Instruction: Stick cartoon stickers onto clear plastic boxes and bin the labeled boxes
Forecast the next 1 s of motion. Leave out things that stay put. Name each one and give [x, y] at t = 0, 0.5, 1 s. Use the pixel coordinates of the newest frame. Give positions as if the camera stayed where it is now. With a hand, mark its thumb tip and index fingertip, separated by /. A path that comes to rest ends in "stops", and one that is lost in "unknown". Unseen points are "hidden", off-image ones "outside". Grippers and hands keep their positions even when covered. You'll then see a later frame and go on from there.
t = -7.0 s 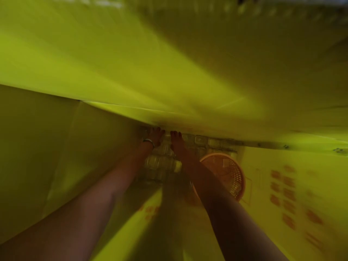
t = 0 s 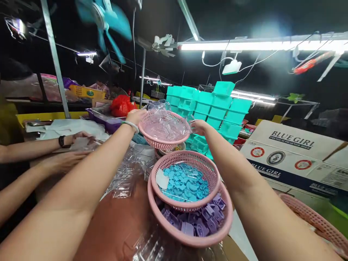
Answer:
large pink basket with clear plastic: [164, 128] [169, 137] [170, 137]
left hand: [148, 110]/[144, 111] [158, 126]/[151, 121] [161, 131]/[150, 122]
right hand: [187, 121]/[187, 123] [193, 128]/[193, 130] [187, 125]/[189, 124]

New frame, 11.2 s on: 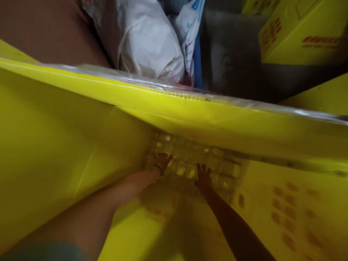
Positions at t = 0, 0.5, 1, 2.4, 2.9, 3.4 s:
stack of clear plastic boxes: [185, 170] [249, 215] hidden hidden hidden hidden
stack of clear plastic boxes: hidden hidden hidden hidden [189, 208] [186, 177]
left hand: [165, 174]/[172, 156] [148, 225]/[170, 156] unknown
right hand: [198, 183]/[198, 164] [301, 238]/[347, 168] unknown

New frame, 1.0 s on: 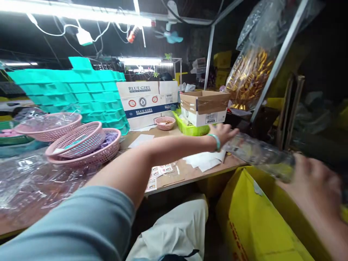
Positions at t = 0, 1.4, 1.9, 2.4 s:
stack of clear plastic boxes: hidden hidden [283, 253] outside
right hand: [280, 176]/[301, 158] [262, 187]/[260, 179] [318, 249]/[321, 253] outside

